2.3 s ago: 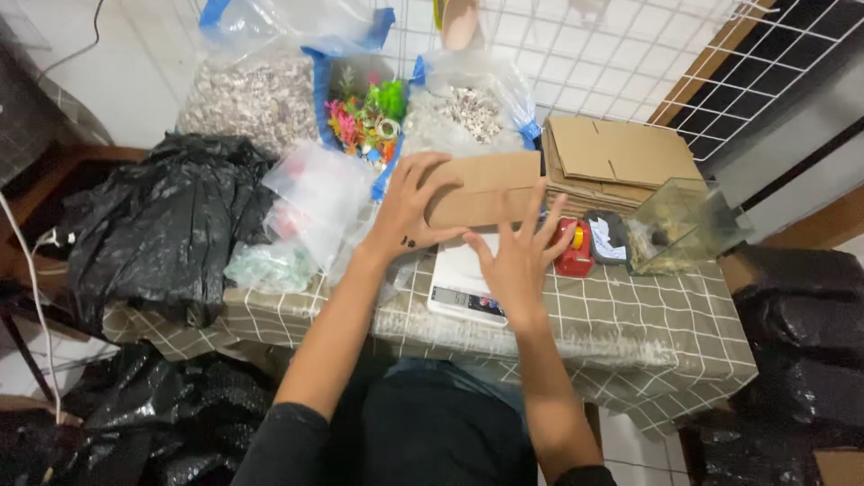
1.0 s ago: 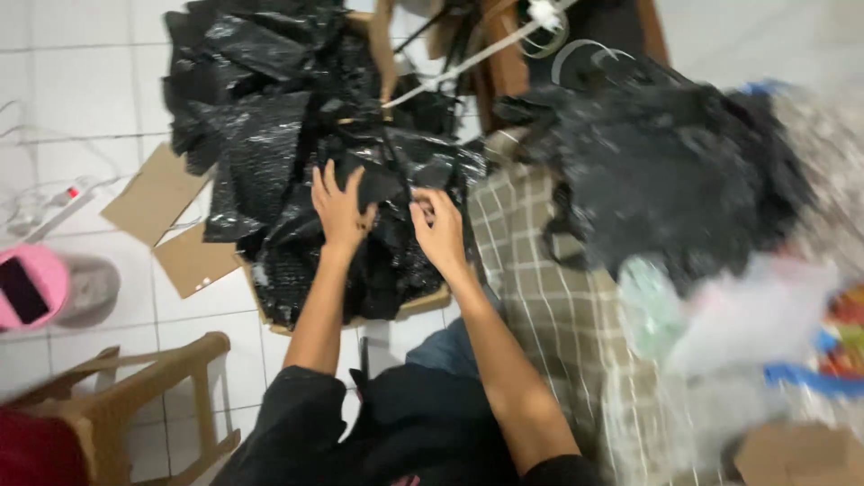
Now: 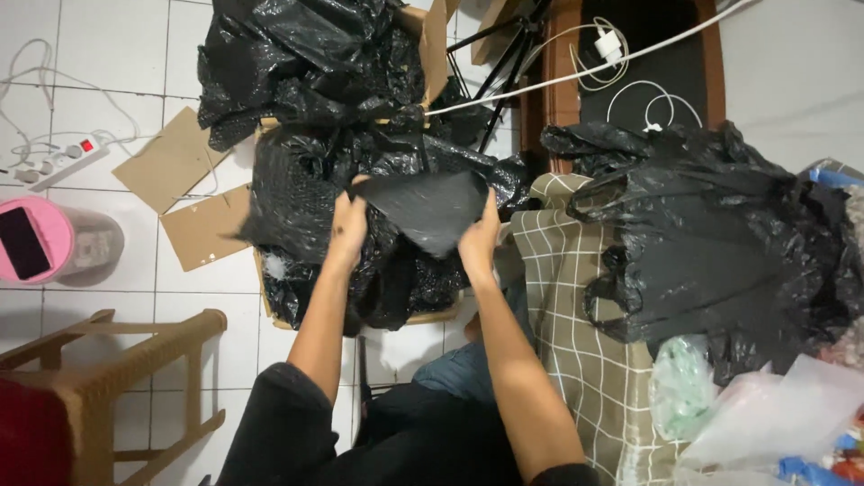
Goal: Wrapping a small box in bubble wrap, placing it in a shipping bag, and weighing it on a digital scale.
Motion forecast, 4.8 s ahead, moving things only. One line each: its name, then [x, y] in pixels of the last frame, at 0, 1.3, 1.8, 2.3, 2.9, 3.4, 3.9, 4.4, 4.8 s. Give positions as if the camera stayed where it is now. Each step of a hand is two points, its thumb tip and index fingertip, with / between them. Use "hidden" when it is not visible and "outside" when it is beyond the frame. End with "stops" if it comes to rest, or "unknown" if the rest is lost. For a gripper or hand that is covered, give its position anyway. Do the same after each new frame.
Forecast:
black bubble wrap sheet: [385, 209] [469, 210] [460, 228] [575, 258] [587, 211] [551, 290] [536, 315] [580, 355] outside
left hand: [367, 180]/[374, 177] [330, 206]/[338, 196] [402, 184]/[409, 175] [478, 205]/[462, 130] [468, 158]/[443, 94] [414, 165]/[438, 148] [524, 209]/[524, 136] [693, 317]/[714, 276] [818, 430]/[843, 431]
right hand: [472, 210]/[491, 188] [546, 168]/[546, 152] [558, 176]/[554, 174] [724, 187]/[723, 175] [728, 257]/[718, 245] [792, 263]/[818, 233] [609, 231]/[621, 208] [706, 301]/[704, 293] outside

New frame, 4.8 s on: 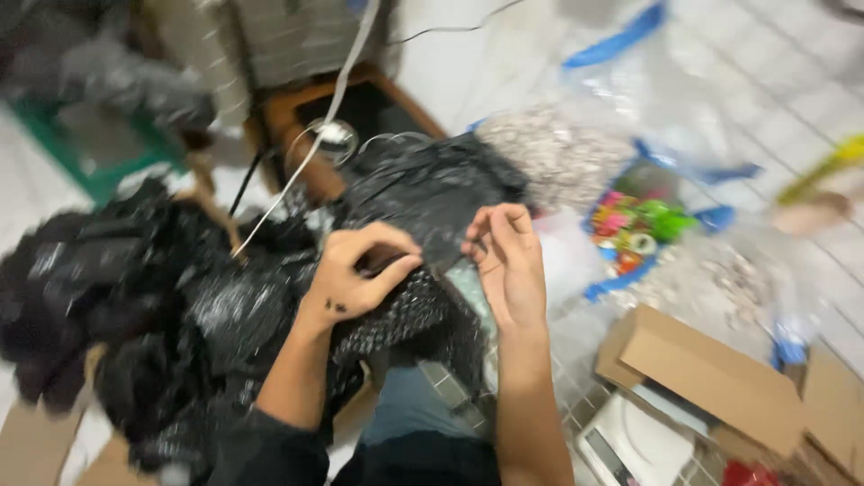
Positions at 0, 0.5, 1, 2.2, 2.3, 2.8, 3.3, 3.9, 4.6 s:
black bubble wrap sheet: [398, 317] [537, 390] outside outside outside outside outside outside outside
left hand: [422, 256]/[425, 247] [599, 340]/[605, 338] outside outside outside outside [824, 475]/[837, 482] [816, 482]/[826, 481] outside
right hand: [495, 213]/[494, 216] [593, 331]/[590, 315] outside/[775, 464] outside outside outside outside/[847, 470] [807, 475]/[810, 451] [798, 465]/[793, 457]

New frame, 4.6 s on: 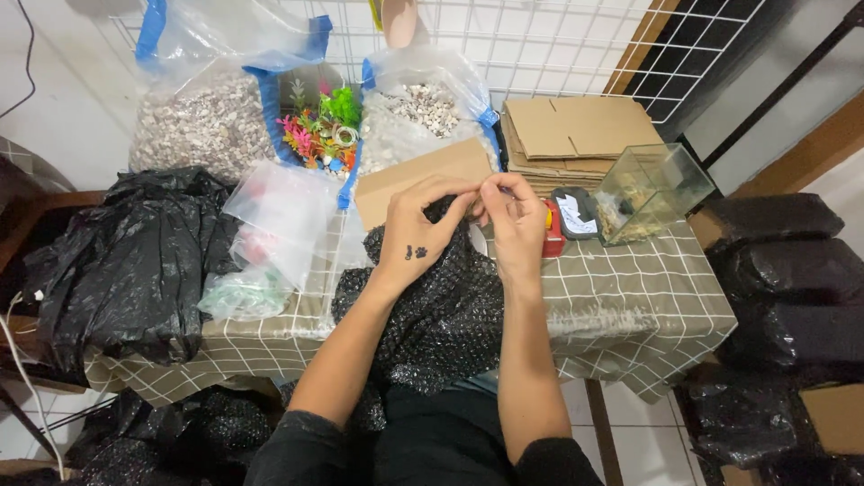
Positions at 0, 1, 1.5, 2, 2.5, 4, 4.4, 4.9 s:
black bubble wrap sheet: [432, 308] [435, 304] [435, 304] [441, 308] [443, 300] [443, 303] [462, 283] [412, 254]
left hand: [472, 190]/[484, 183] [476, 193]/[469, 178] [473, 196]/[475, 194] [478, 205]/[480, 195] [447, 200]/[470, 190] [468, 190]/[481, 184] [421, 253]/[428, 224] [342, 119]/[323, 79]
right hand: [486, 187]/[482, 185] [490, 194]/[484, 196] [485, 203]/[480, 198] [520, 204]/[521, 195] [688, 252]/[671, 268] [497, 251]/[498, 193] [535, 191]/[541, 184] [498, 164]/[512, 142]

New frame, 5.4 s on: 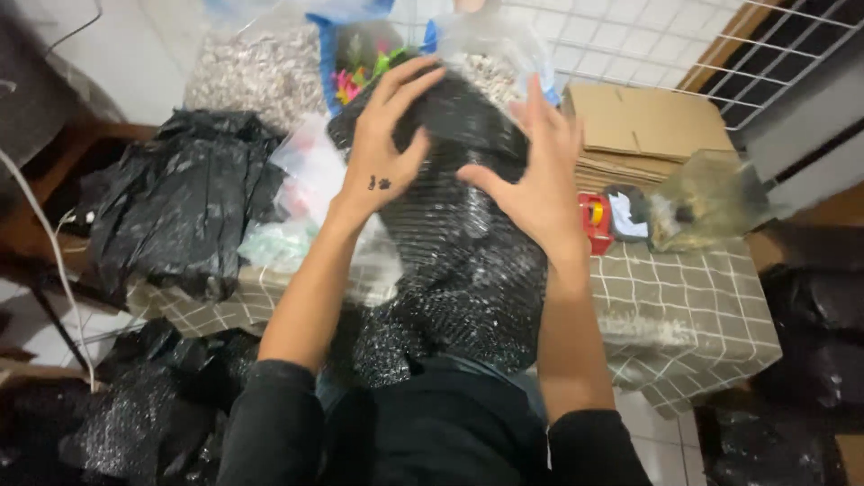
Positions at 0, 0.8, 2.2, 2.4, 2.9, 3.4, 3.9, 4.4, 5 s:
small brown cardboard box: [486, 144] [486, 144] [486, 144] [486, 144] [486, 144] [486, 144] [486, 144] [486, 144] [535, 143]
black bubble wrap sheet: [452, 229] [536, 168] [508, 174] [499, 154] [468, 160] [507, 220] [516, 185] [443, 241] [452, 217]
black bubble wrap scrap: hidden [397, 255] [209, 267] [130, 331] hidden hidden hidden hidden hidden
left hand: [420, 126]/[445, 71] [405, 166]/[415, 162] [113, 169]/[106, 156] [68, 255]/[57, 262] [352, 165]/[307, 87] [432, 225]/[446, 218] [522, 274]/[531, 233] [424, 254]/[435, 211] [432, 210]/[428, 184]
right hand: [455, 170]/[532, 74] [745, 98]/[740, 53] [548, 106]/[544, 99] [537, 89]/[545, 74] [381, 188]/[365, 161] [541, 188]/[563, 150] [560, 206]/[544, 189] [519, 177]/[549, 118] [510, 145]/[543, 106]

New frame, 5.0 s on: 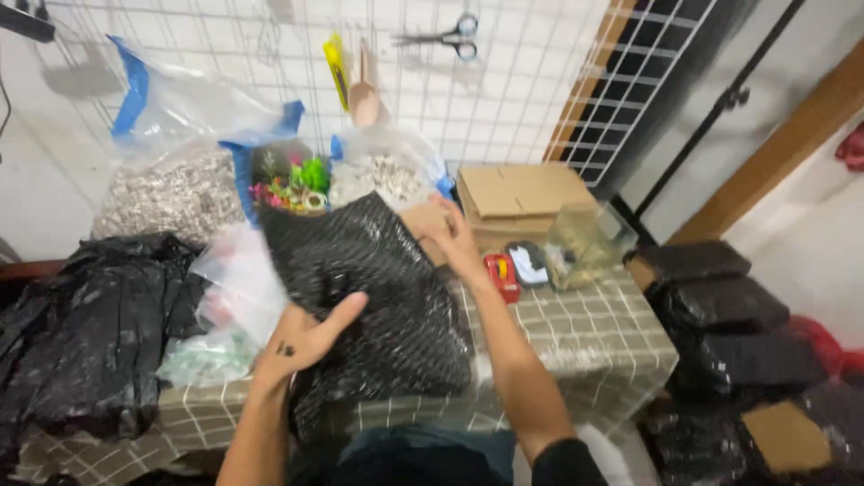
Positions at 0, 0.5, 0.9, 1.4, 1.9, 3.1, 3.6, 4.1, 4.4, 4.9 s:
small brown cardboard box: [425, 229] [565, 202] [531, 195] [435, 210] [399, 226] [396, 228] [401, 229] [417, 227] [449, 209] [393, 271]
black bubble wrap sheet: [371, 304] [431, 221] [396, 277] [400, 309] [401, 306] [401, 306] [401, 306] [397, 301] [400, 292] [400, 319]
left hand: [347, 302]/[343, 279] [339, 223]/[343, 227] [361, 215]/[300, 193] [368, 223]/[337, 187] [408, 252]/[399, 214] [422, 255]/[419, 223] [427, 258]/[412, 209] [316, 208]/[316, 187] [367, 230]/[335, 211] [335, 207]/[335, 200]
right hand: [411, 233]/[433, 199] [515, 195]/[546, 195] [542, 205]/[571, 209] [502, 209]/[495, 203] [471, 210]/[496, 209] [460, 221]/[473, 195] [449, 224]/[469, 196] [484, 214]/[493, 194] [530, 207]/[513, 196] [447, 225]/[437, 214]

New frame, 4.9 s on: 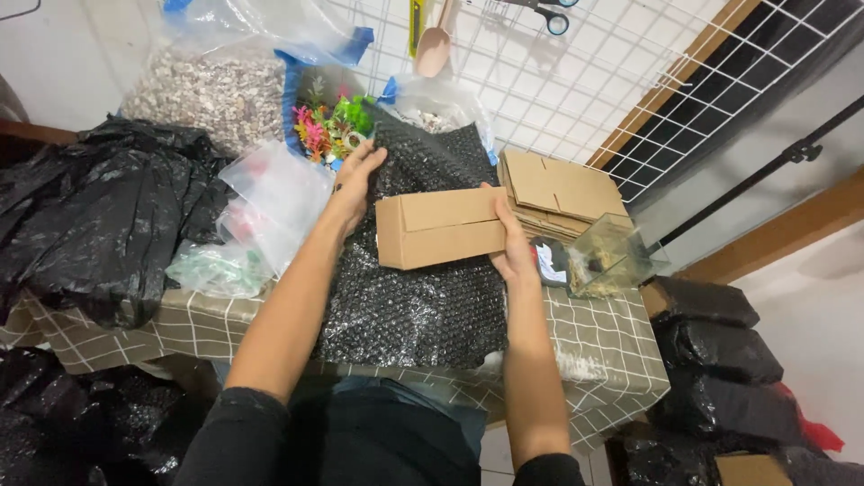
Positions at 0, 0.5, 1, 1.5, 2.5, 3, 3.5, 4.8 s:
small brown cardboard box: [443, 227] [458, 208] [450, 218] [451, 221] [477, 214] [476, 218] [458, 208] [452, 219]
black bubble wrap sheet: [419, 277] [422, 259] [417, 268] [422, 273] [431, 260] [431, 260] [431, 260] [442, 259]
left hand: [385, 147]/[385, 140] [398, 166]/[392, 153] [407, 165]/[374, 141] [374, 171]/[383, 156] [427, 119]/[405, 68] [443, 222]/[442, 162] [420, 185]/[413, 152] [417, 190]/[411, 164]
right hand: [497, 196]/[485, 184] [517, 195]/[516, 183] [505, 194]/[508, 184] [508, 197]/[528, 181] [539, 194]/[544, 201] [523, 196]/[542, 192] [514, 198]/[525, 182] [528, 143]/[529, 146]

